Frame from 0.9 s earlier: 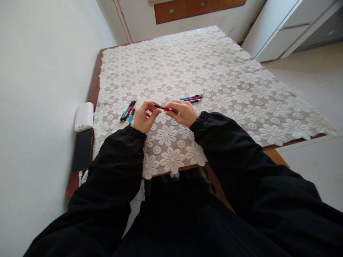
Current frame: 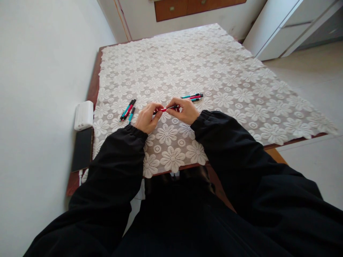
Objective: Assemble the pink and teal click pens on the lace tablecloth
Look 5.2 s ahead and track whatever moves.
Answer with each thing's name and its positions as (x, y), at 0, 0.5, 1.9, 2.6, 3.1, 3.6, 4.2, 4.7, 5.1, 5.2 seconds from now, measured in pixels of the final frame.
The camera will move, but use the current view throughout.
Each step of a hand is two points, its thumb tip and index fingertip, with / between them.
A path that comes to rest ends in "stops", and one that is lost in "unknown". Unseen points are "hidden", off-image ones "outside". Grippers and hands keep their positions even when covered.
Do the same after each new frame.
left hand: (161, 113)/(163, 110) (164, 115)/(164, 115) (165, 117)/(163, 117) (164, 117)/(163, 116) (164, 117)/(164, 116) (164, 115)/(163, 117) (163, 116)/(161, 120) (162, 115)/(160, 123) (164, 115)/(163, 117) (164, 115)/(163, 115)
right hand: (166, 112)/(167, 111) (165, 116)/(166, 116) (166, 119)/(166, 117) (166, 119)/(167, 117) (167, 116)/(168, 117) (166, 116)/(169, 117) (167, 117)/(168, 117) (166, 117)/(167, 118) (167, 114)/(167, 115) (167, 115)/(167, 115)

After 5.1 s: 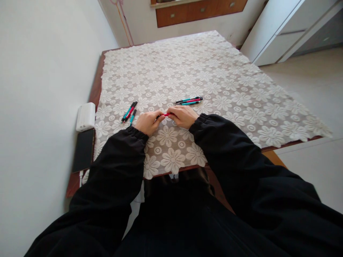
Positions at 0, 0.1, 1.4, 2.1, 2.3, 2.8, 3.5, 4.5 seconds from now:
right hand: (167, 116)/(167, 117) (167, 117)/(167, 117) (163, 116)/(162, 111) (166, 115)/(167, 118) (166, 116)/(168, 121) (167, 119)/(168, 120) (165, 117)/(169, 118) (167, 115)/(168, 117)

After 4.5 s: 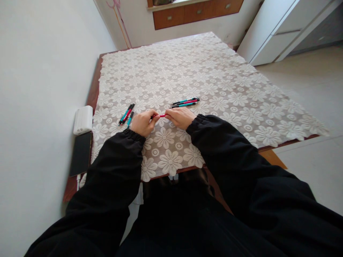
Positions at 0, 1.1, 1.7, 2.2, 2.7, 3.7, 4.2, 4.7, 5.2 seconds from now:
pink click pen barrel: (162, 116) (162, 119) (159, 115) (161, 118) (158, 118) (160, 118) (160, 117) (159, 117) (154, 115)
left hand: (159, 117)/(158, 118) (159, 119)/(157, 126) (155, 114)/(156, 118) (159, 117)/(157, 125) (157, 116)/(155, 127) (159, 117)/(159, 125) (159, 118)/(162, 117) (158, 118)/(164, 116) (155, 115)/(158, 116)

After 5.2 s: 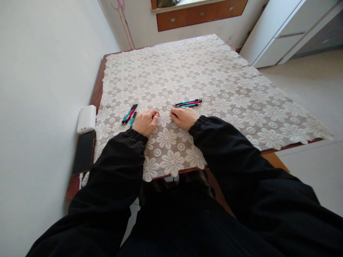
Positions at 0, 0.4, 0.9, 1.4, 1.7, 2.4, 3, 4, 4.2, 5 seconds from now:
right hand: (170, 115)/(171, 118) (171, 114)/(173, 118) (168, 118)/(174, 120) (170, 118)/(173, 119) (168, 120)/(171, 121) stops

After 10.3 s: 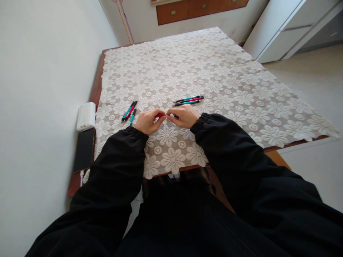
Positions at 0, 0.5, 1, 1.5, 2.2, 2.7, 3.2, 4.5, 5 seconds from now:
pink click pen barrel: (160, 115) (160, 117) (156, 116) (154, 109) (162, 115) (163, 117) stops
left hand: (165, 118)/(164, 117) (165, 118)/(165, 118) (161, 117)/(163, 117) (158, 110)/(161, 106) (164, 115)/(165, 116) (166, 119)/(168, 117) stops
right hand: (167, 118)/(167, 117) (167, 123)/(172, 124) (167, 123)/(170, 123) (168, 123)/(170, 123) (167, 118)/(169, 119) stops

